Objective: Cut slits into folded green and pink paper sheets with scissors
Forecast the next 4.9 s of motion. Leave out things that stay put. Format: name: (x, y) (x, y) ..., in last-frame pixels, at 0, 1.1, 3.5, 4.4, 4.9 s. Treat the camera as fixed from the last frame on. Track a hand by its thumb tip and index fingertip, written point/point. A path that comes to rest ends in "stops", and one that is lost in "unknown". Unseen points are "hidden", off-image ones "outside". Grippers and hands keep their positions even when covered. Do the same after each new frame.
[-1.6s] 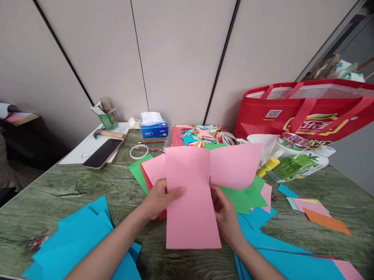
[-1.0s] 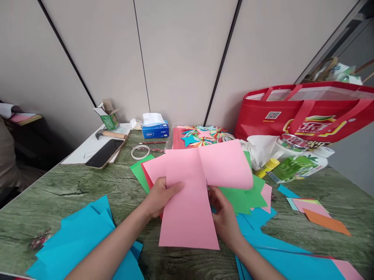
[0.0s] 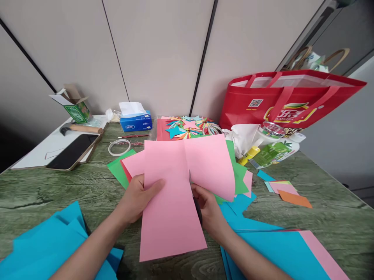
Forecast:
pink paper sheet: (178, 187) (178, 189) (141, 201) (168, 164) (171, 170)
black-handled scissors: (196, 202) (196, 198) (212, 179) (221, 177) (212, 178)
left hand: (166, 181)/(167, 185) (168, 182)/(166, 187) (118, 155)/(144, 164) (153, 166)/(154, 160) (152, 165)/(156, 163)
right hand: (180, 206)/(179, 191) (181, 205)/(181, 194) (201, 180)/(198, 172) (216, 169)/(208, 170) (200, 180)/(201, 170)

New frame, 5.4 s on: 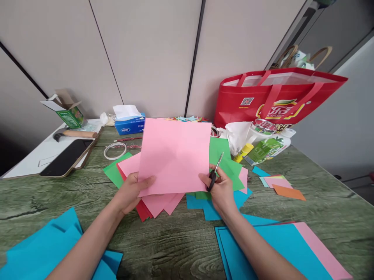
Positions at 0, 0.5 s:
pink paper sheet: (174, 157) (161, 145)
black-handled scissors: (214, 174) (228, 173)
left hand: (157, 178)/(160, 172) (152, 171)/(151, 166)
right hand: (203, 174)/(207, 166) (217, 168)/(221, 161)

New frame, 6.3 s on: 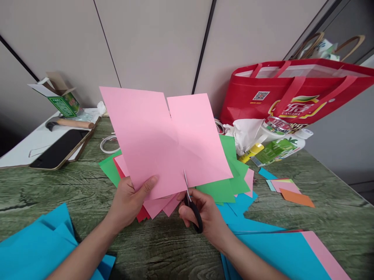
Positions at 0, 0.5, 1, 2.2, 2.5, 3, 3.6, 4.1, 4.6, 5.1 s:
pink paper sheet: (167, 142) (166, 141) (175, 149) (165, 155) (167, 157) stops
left hand: (156, 180)/(158, 180) (158, 180)/(159, 176) (160, 184)/(163, 180) (163, 183)/(166, 181) (165, 184)/(167, 184) (165, 184)/(167, 183) (165, 184)/(169, 183) (166, 185)/(169, 183) (166, 185)/(169, 186) (167, 185)/(172, 187)

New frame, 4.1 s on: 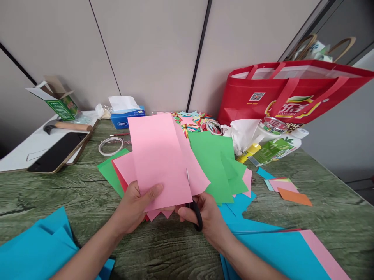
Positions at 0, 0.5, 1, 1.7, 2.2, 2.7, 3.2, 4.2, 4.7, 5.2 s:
pink paper sheet: (165, 159) (165, 160) (164, 161) (163, 165) (140, 155) (156, 162) (168, 168) (164, 171) (162, 173) (165, 175)
black-handled scissors: (193, 205) (194, 204) (194, 204) (192, 206) (193, 210) (190, 214) (193, 212) (196, 207) (195, 206) (193, 208)
left hand: (164, 187)/(168, 185) (164, 187)/(168, 187) (165, 186)/(171, 188) (154, 177)/(158, 173) (144, 172)/(145, 169) (148, 180)/(151, 175) (156, 187)/(159, 182) (159, 189)/(162, 188) stops
right hand: (178, 210)/(180, 203) (177, 210)/(181, 207) (180, 205)/(180, 210) (175, 210)/(181, 211) (190, 220)/(173, 189) (187, 244)/(176, 179) (181, 227)/(181, 183) (184, 225)/(180, 201) (181, 223)/(181, 203) (182, 223)/(176, 198)

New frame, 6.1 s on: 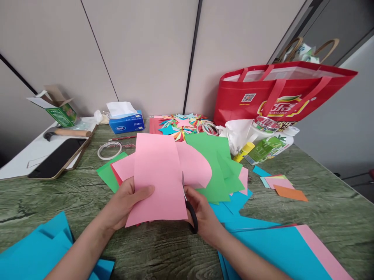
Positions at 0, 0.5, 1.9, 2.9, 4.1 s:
right hand: (177, 221)/(175, 200) (176, 221)/(177, 200) (176, 215)/(175, 201) (173, 211)/(176, 202) (172, 207)/(177, 205)

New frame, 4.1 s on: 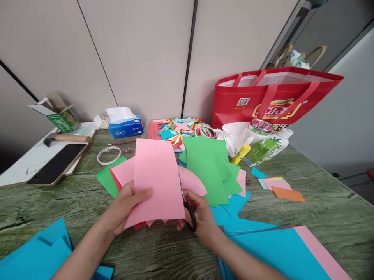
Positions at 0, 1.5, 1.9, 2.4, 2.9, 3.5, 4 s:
pink paper sheet: (159, 180) (147, 174) (141, 188) (155, 177) (140, 166) (168, 185) (176, 194)
black-handled scissors: (186, 205) (197, 217) (188, 198) (211, 178) (206, 180) (200, 184) (201, 181)
left hand: (159, 191)/(159, 190) (144, 185)/(146, 180) (139, 192)/(141, 182) (147, 182)/(150, 182) (140, 176)/(143, 176) (161, 192)/(162, 196) (160, 193)/(167, 179)
right hand: (171, 211)/(175, 208) (200, 235)/(184, 225) (187, 192)/(182, 191) (200, 179)/(202, 166) unknown

